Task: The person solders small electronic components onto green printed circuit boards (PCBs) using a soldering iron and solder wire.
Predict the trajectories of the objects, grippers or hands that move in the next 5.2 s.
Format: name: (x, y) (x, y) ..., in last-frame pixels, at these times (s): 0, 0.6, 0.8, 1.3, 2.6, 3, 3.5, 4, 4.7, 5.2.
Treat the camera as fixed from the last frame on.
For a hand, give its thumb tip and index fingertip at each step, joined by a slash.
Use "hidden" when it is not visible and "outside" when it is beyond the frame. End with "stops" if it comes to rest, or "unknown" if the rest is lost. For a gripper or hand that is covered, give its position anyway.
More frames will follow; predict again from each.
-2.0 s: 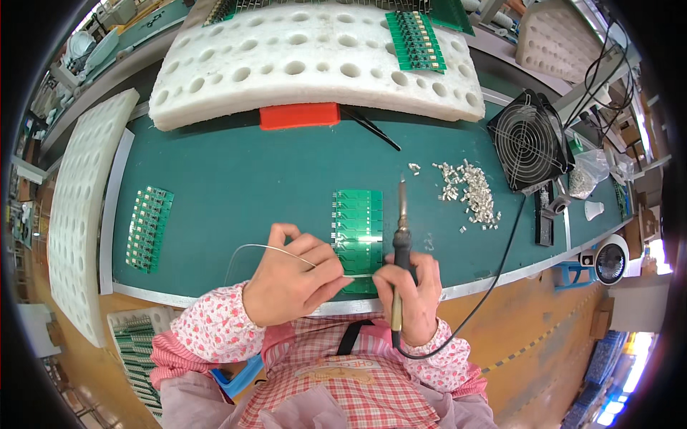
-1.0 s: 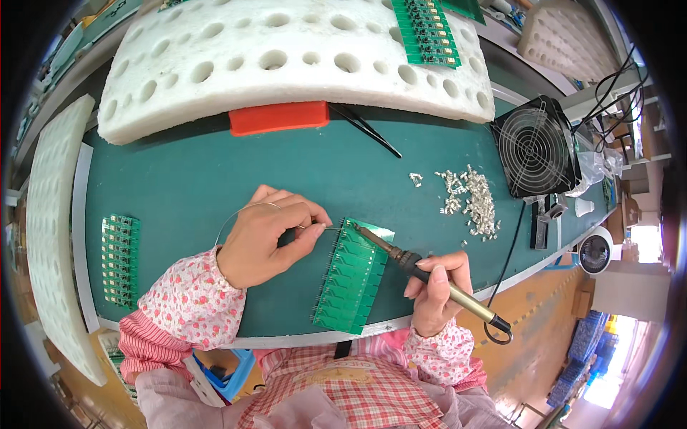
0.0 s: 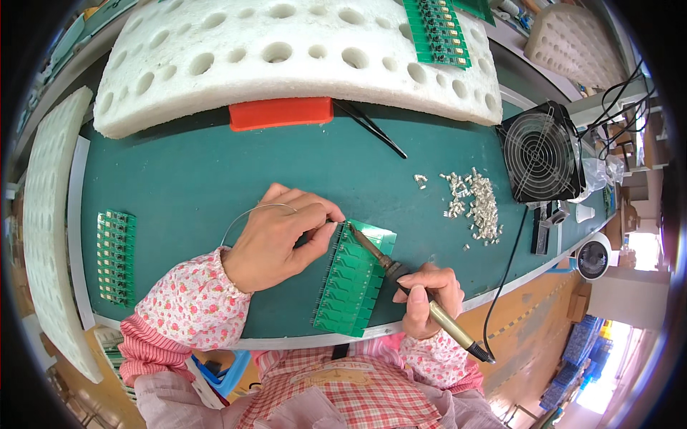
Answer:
soldering iron: (412, 284) (414, 281) (410, 282) (426, 277) (412, 291) (412, 289) (410, 292) (425, 292) (414, 297) (409, 298)
solder wire: (274, 204) (273, 203) (271, 203) (266, 201) (270, 222) (269, 221) (271, 221) (257, 226) (270, 231) (270, 231)
left hand: (324, 231)/(310, 237) (327, 228)/(323, 228) (325, 228)/(316, 232) (321, 226)/(321, 224) (324, 244)/(312, 250) (325, 242)/(314, 247) (327, 242)/(315, 246) (314, 248)/(303, 253) (323, 254)/(321, 253) (323, 253)/(320, 251)
right hand: (410, 282)/(409, 279) (414, 279)/(411, 275) (408, 282)/(407, 277) (430, 276)/(428, 266) (412, 288)/(413, 283) (412, 286)/(414, 281) (405, 288)/(409, 283) (434, 292)/(428, 283) (420, 291)/(414, 284) (412, 296)/(412, 290)

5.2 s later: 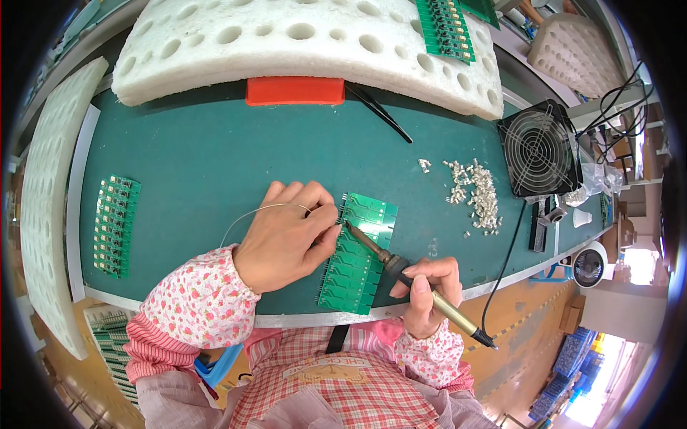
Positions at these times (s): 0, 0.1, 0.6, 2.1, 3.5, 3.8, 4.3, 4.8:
soldering iron: (412, 278) (412, 278) (412, 277) (438, 277) (417, 283) (412, 288) (415, 283) (409, 288)
solder wire: (277, 204) (277, 203) (279, 203) (231, 219) (250, 183) stops
left hand: (327, 230)/(325, 226) (328, 230)/(325, 226) (327, 229)/(327, 225) (297, 256)/(289, 251) (313, 239)/(293, 236) (317, 239)/(297, 236) (317, 238)/(298, 238) unknown
right hand: (415, 275)/(415, 271) (415, 275)/(414, 270) (413, 276)/(413, 272) (431, 276)/(435, 261) (420, 275)/(415, 272) (412, 281)/(411, 279) (422, 280)/(415, 273) (406, 283)/(408, 279)

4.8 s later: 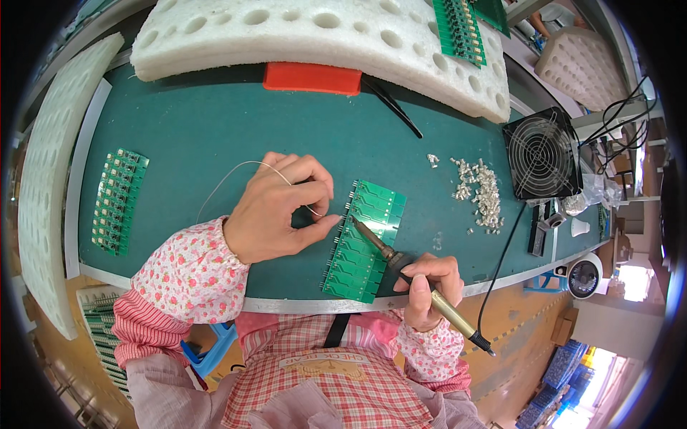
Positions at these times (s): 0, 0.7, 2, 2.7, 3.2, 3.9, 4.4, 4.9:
soldering iron: (414, 278) (421, 287) (414, 289) (412, 286) (416, 287) (415, 294) stops
right hand: (412, 273)/(413, 269) (435, 283)/(426, 277) (422, 286)/(417, 279) (419, 283)/(414, 274) (424, 283)/(419, 276) (428, 292)/(418, 286) (425, 292)/(415, 285) (421, 292)/(413, 286)

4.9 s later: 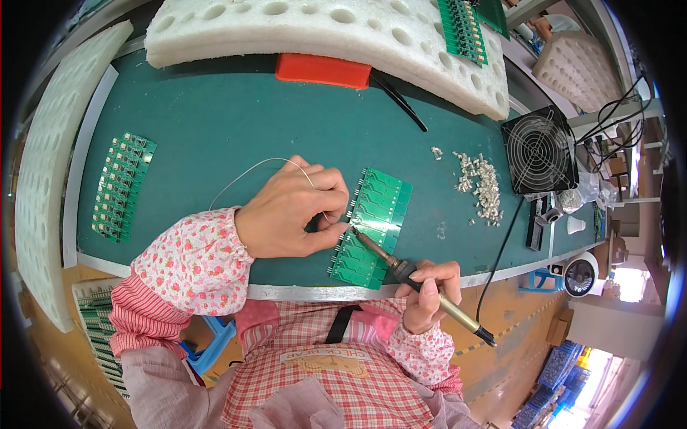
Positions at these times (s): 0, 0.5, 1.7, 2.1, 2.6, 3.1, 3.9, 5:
solder wire: (284, 159) (285, 159) (274, 170) (281, 175) stops
left hand: (335, 228)/(316, 223) (335, 227)/(318, 224) (326, 240)/(312, 235) (327, 242)/(315, 239) (331, 241)/(322, 235) (328, 240)/(316, 236) stops

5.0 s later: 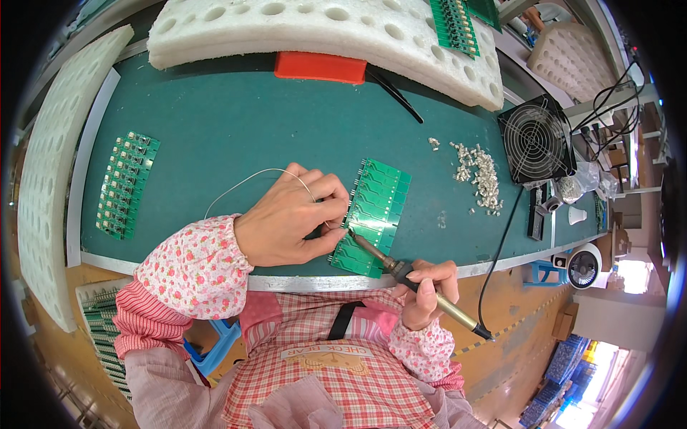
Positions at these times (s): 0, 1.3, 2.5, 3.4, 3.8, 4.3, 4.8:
soldering iron: (414, 281) (396, 293) (423, 281) (407, 294) (401, 295) (413, 295) (406, 291)
solder wire: (281, 169) (282, 167) (270, 261) (252, 215) stops
left hand: (333, 234)/(320, 231) (329, 228)/(320, 226) (324, 278)/(313, 277) (311, 247)/(294, 255) (310, 246)/(295, 254) (311, 245)/(295, 253) (318, 245)/(302, 251)
right hand: (427, 279)/(417, 274) (403, 294)/(401, 284) (394, 284)/(408, 275) (394, 285)/(406, 280) (383, 288)/(398, 285) (395, 289)/(406, 284) (391, 285)/(404, 279)

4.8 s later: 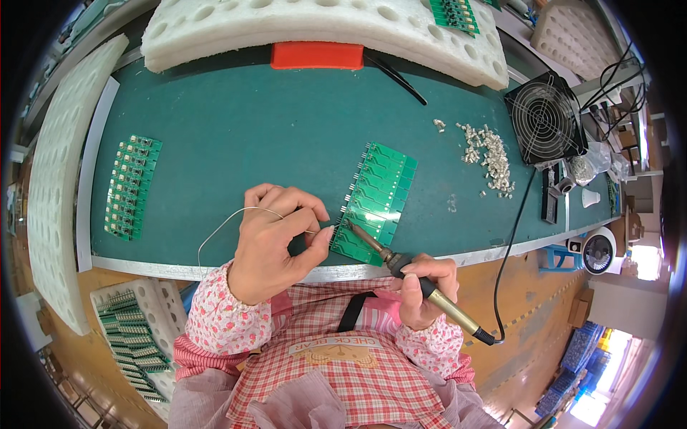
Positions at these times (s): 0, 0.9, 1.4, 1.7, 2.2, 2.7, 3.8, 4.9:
soldering iron: (414, 278) (427, 279) (418, 284) (418, 286) (414, 288) (412, 289) (409, 288) (410, 297)
left hand: (321, 234)/(305, 241) (314, 233)/(299, 242) (322, 239)/(304, 247) (320, 242)/(304, 249) (322, 243)/(304, 254) (321, 244)/(304, 251) (322, 242)/(307, 248) (318, 254)/(300, 259)
right hand: (399, 272)/(412, 266) (420, 275)/(427, 267) (413, 280)/(419, 274) (413, 281)/(419, 275) (408, 283)/(414, 278) (402, 284)/(412, 277) (399, 282)/(407, 278) (401, 293)/(408, 287)

